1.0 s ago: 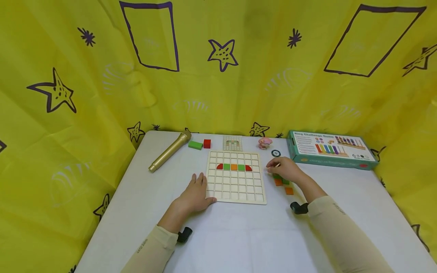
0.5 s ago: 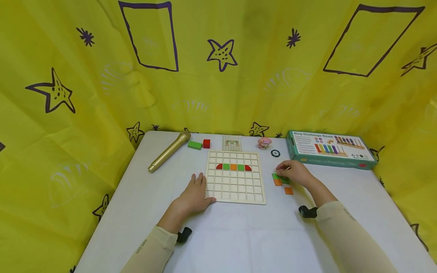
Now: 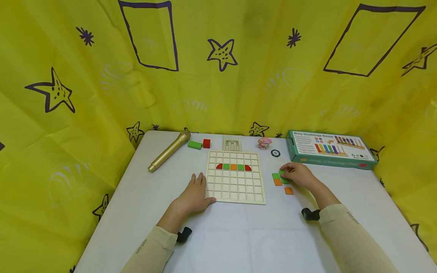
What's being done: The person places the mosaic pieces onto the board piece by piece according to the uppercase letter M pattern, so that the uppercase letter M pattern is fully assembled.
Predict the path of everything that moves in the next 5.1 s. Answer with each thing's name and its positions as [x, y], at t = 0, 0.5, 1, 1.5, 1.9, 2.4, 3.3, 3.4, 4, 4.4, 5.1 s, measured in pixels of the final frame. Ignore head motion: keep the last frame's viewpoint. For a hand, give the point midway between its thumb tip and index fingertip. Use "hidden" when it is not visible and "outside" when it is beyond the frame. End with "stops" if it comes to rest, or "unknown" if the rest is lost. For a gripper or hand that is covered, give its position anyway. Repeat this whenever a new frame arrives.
green square mosaic tile: [282, 174] [282, 174] [282, 174] [280, 174] [276, 170] [260, 170] [236, 172] [233, 171] [222, 172] [219, 172] [218, 173]
right hand: [284, 174] [284, 175] [284, 177] [282, 176] [279, 168] [264, 167] [239, 170] [237, 169] [225, 170] [222, 171] [221, 173]

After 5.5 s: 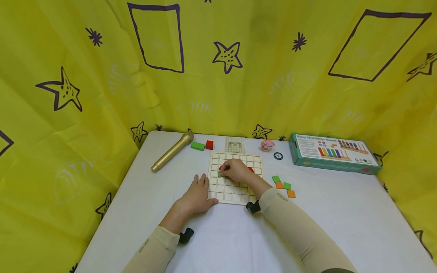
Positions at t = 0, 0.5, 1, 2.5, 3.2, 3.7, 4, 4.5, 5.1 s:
green square mosaic tile: [276, 179] [276, 179] hidden hidden [276, 179] [276, 178] [272, 177] [259, 174] [246, 173]
right hand: [224, 175] [232, 172] [245, 173] [275, 179] [279, 180] [278, 180] [275, 176] [263, 173] [250, 172]

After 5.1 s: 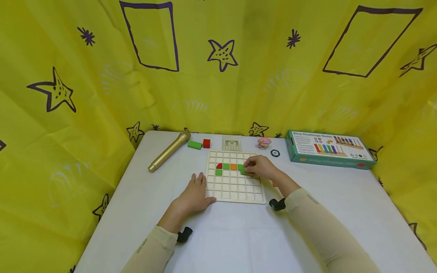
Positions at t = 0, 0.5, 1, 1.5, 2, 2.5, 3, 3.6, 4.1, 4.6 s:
green square mosaic tile: [243, 171] [236, 171] stops
right hand: [247, 170] [240, 170] [237, 172] [236, 173] [238, 172] [248, 172] [261, 173] [278, 178] [284, 181] [285, 183]

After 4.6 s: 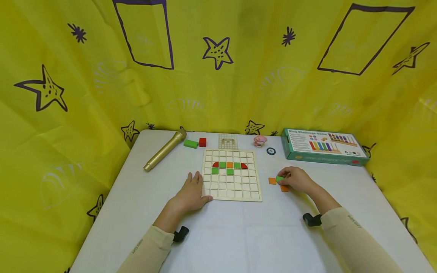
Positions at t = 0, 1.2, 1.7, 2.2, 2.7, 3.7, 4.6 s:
green square mosaic tile: [279, 179] [264, 171] [254, 172] [246, 172] stops
right hand: [281, 181] [267, 171] [257, 170] [250, 170] [249, 171] [248, 172] [265, 174]

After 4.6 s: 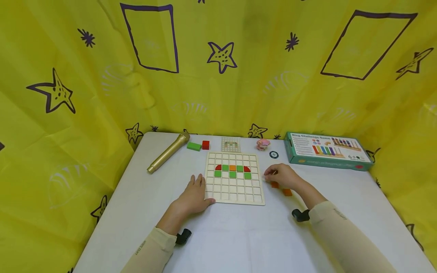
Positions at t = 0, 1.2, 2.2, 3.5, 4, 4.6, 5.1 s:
orange square mosaic tile: [274, 184] [274, 184] [269, 180] [236, 177] [225, 178] [219, 179] [217, 180]
right hand: [268, 177] [278, 185] [272, 179] [240, 175] [229, 177] [223, 178] [221, 179]

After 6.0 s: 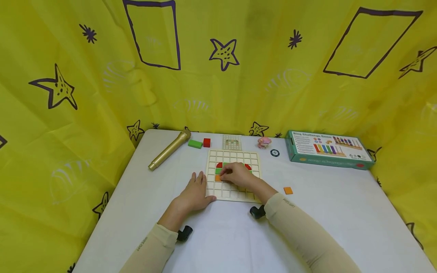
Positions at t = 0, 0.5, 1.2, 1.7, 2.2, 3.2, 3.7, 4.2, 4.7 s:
orange square mosaic tile: [288, 190] [288, 190] [288, 190] [288, 190] [288, 190] [288, 189] [277, 184] [265, 179] [256, 177]
right hand: [223, 178] [238, 177] [261, 180] [274, 181] [284, 186] [289, 191] [280, 184] [268, 179] [260, 177]

